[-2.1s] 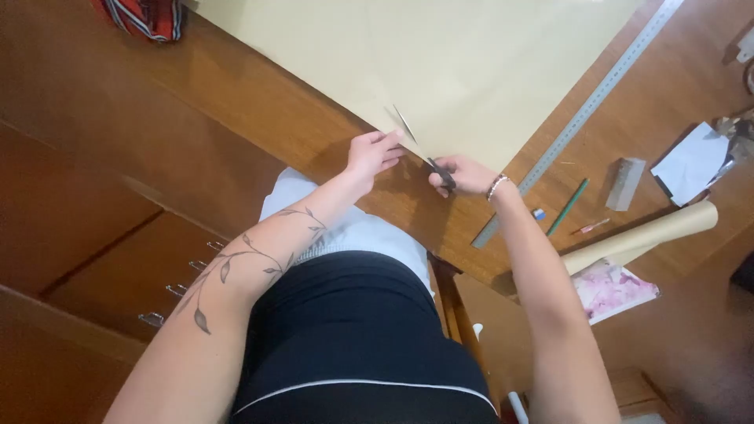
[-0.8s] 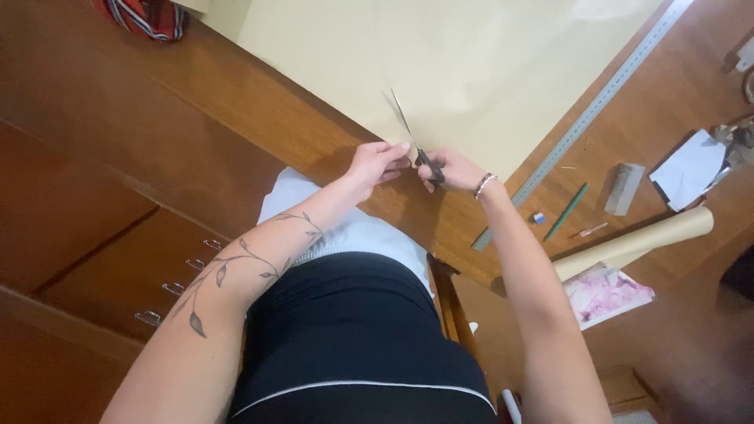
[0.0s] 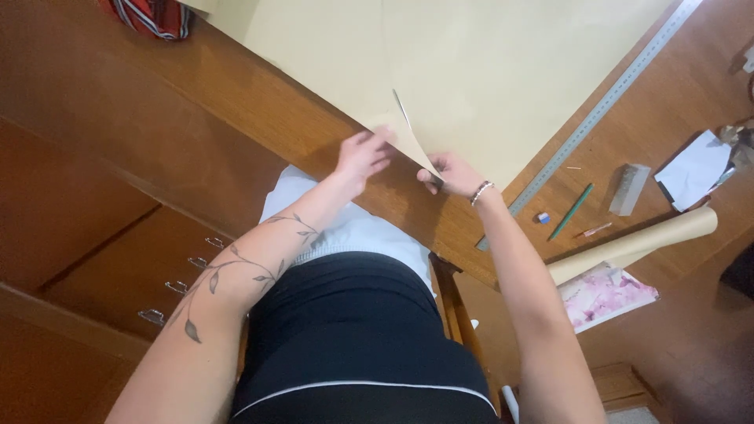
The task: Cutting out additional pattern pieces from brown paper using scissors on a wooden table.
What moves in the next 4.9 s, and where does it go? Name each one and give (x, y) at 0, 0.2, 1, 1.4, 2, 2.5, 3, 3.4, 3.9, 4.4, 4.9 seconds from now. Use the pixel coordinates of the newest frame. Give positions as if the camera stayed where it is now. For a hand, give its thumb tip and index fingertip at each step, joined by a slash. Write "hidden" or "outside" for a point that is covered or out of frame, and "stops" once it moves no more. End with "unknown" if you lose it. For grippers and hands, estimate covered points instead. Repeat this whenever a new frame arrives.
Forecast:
black-handled scissors: (415, 137) (410, 129) (405, 128) (404, 128) (400, 128) (394, 115) (390, 104) (387, 104) (388, 107) (383, 104) (376, 79)
large brown paper sheet: (448, 64) (446, 62) (442, 61) (441, 60) (441, 59) (433, 55) (429, 49) (425, 47) (424, 42) (423, 37) (420, 27)
left hand: (391, 129)/(379, 134) (380, 119)/(377, 124) (377, 123)/(375, 132) (377, 123)/(374, 132) (378, 124)/(375, 132) (375, 130)/(370, 137) (374, 134)/(372, 136) (371, 133)/(371, 135) (339, 102)/(339, 109) (332, 107)/(333, 112) (333, 109)/(333, 116)
right hand: (412, 175)/(424, 182) (407, 167)/(421, 177) (397, 153)/(410, 179) (395, 156)/(412, 178) (393, 154)/(406, 172) (382, 137)/(394, 153) (376, 120)/(383, 139) (373, 121)/(379, 139) (375, 125)/(390, 145) (368, 123)/(381, 144) (354, 94)/(374, 122)

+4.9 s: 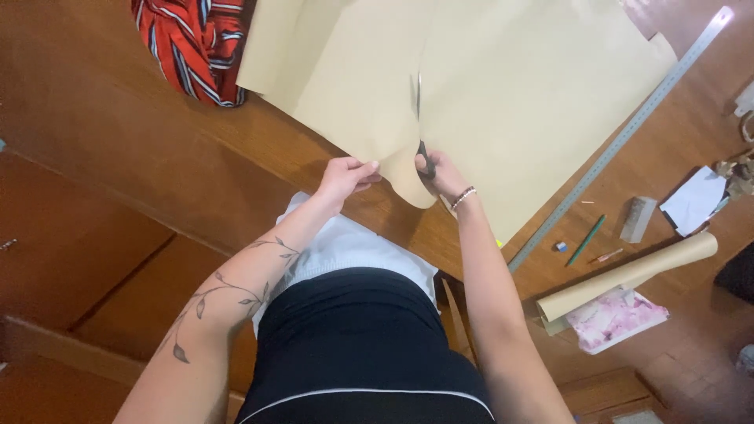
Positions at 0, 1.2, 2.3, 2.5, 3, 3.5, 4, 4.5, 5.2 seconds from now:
black-handled scissors: (421, 139) (418, 116) (417, 90) (416, 85) (418, 90) (422, 67) (422, 67) (422, 56) (424, 44)
large brown paper sheet: (457, 92) (458, 87) (458, 81) (459, 78) (460, 83) (462, 74) (463, 76) (463, 77) (468, 71)
left hand: (378, 163)/(375, 166) (361, 151)/(357, 155) (361, 154)/(359, 157) (361, 155)/(358, 158) (361, 155)/(359, 158) (361, 156)/(357, 162) stops
right hand: (402, 153)/(417, 175) (403, 133)/(410, 150) (401, 99)/(406, 126) (399, 94)/(406, 123) (398, 98)/(404, 127) (402, 78)/(411, 107) (402, 78)/(409, 105) (401, 68)/(405, 92) (401, 49)/(406, 83)

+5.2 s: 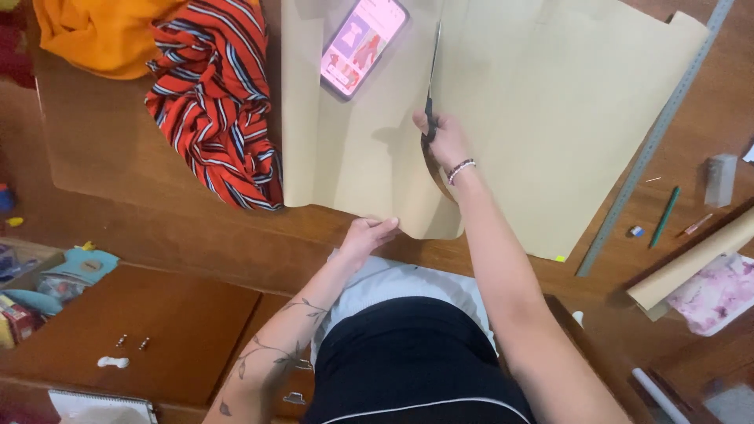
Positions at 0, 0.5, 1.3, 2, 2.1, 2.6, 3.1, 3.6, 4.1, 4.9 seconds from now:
black-handled scissors: (430, 98) (430, 94) (432, 74) (433, 71) (434, 70) (438, 101) (563, 184) (512, 197) (614, 238) (652, 236)
large brown paper sheet: (481, 106) (475, 108) (482, 109) (487, 113) (487, 113) (484, 112) (462, 96) (427, 98) (411, 100) (411, 100)
left hand: (402, 219)/(399, 223) (370, 209)/(368, 214) (375, 216)/(376, 220) (374, 217)/(375, 220) (374, 217)/(376, 220) (374, 216)/(374, 218) (344, 191)/(327, 184) (312, 173)/(293, 177) (417, 235)/(405, 227) (560, 225)/(568, 199)
right hand: (410, 112)/(424, 135) (409, 110)/(420, 131) (412, 90)/(419, 108) (414, 79)/(424, 110) (414, 79)/(422, 108) (425, 112)/(428, 144) (528, 195)/(559, 179) (498, 219)/(518, 193) (577, 257)/(586, 249) (627, 264)/(639, 255)

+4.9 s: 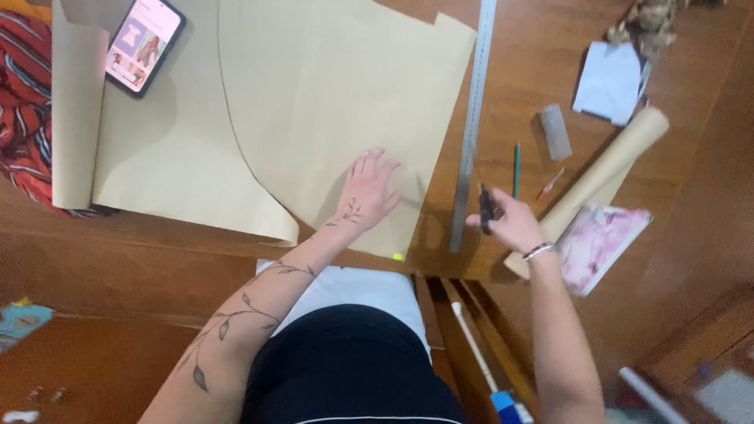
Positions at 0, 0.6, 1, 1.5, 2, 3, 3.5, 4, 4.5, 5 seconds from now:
black-handled scissors: (483, 191) outside outside outside (504, 71) outside outside outside (540, 41) (451, 190)
large brown paper sheet: (265, 106) (265, 106) (265, 106) (265, 106) (265, 106) (295, 70) (281, 62) (318, 52) (328, 58) (274, 113)
smartphone with lit screen: (143, 44) (143, 44) (143, 44) (143, 44) (143, 44) (143, 44) (143, 44) outside outside hidden
left hand: (396, 192)/(395, 164) (329, 117)/(293, 77) (323, 102)/(285, 73) (327, 107)/(292, 81) (199, 129)/(165, 105) (99, 99)/(75, 86) (90, 97)/(71, 85) outside outside (318, 238)/(320, 208)
right hand: (461, 222)/(482, 214) (419, 27)/(446, 14) outside outside (473, 95)/(484, 80) outside outside outside (512, 21)/(530, 33) (418, 197)/(427, 197)

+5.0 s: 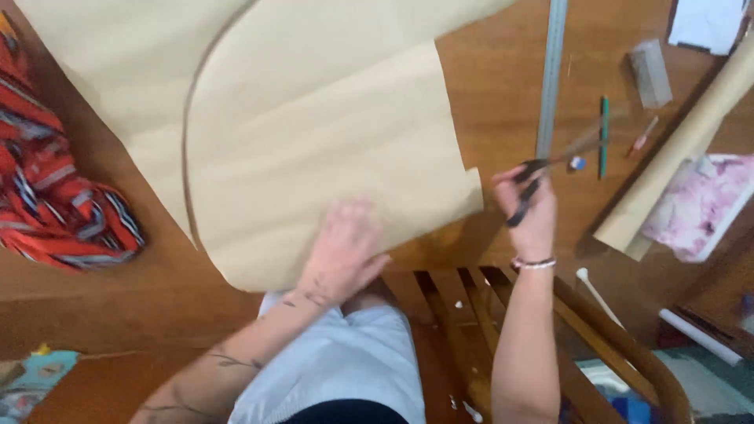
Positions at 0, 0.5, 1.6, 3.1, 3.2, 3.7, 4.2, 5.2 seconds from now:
black-handled scissors: (543, 166) (479, 291) (462, 256) (463, 243) (463, 239) (461, 232) (461, 230) (453, 204)
large brown paper sheet: (300, 106) (306, 159) (313, 178) stops
left hand: (383, 251)/(381, 215) (393, 258)/(379, 210) (375, 244)/(370, 207) stops
right hand: (500, 181)/(508, 178) (471, 328)/(486, 322) (452, 297)/(462, 289) (450, 274)/(468, 278) (449, 270)/(465, 274) (449, 262)/(467, 266) (450, 261)/(466, 264) (439, 234)/(458, 241)

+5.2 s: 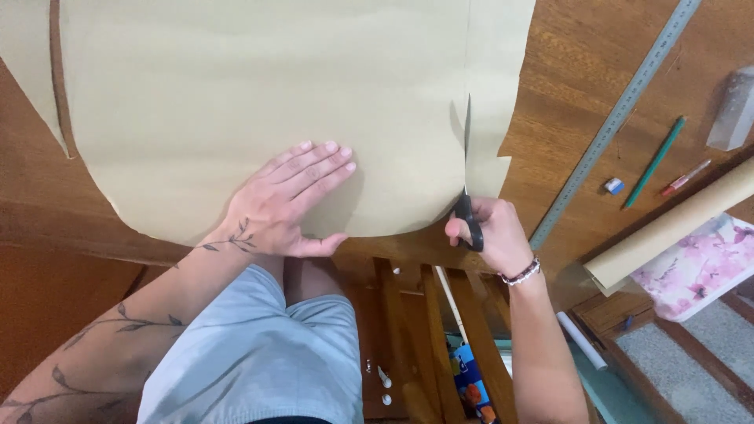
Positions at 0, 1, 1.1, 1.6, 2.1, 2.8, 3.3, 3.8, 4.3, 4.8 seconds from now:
black-handled scissors: (464, 192) (463, 175) (463, 175) (468, 150) (460, 154) (456, 131) (455, 123) (459, 95) (457, 89) (460, 56)
left hand: (348, 239)/(355, 167) (343, 239)/(351, 167) (343, 238)/(350, 167) (340, 239)/(352, 168) (357, 102)/(360, 40) outside outside outside outside outside
right hand: (437, 226)/(453, 239) (435, 212)/(456, 230) (435, 212)/(457, 231) (438, 188)/(457, 209) (437, 190)/(454, 209) (430, 171)/(441, 188) (427, 161)/(446, 182) (431, 142)/(447, 159) (426, 131)/(449, 153) (428, 95)/(448, 125)

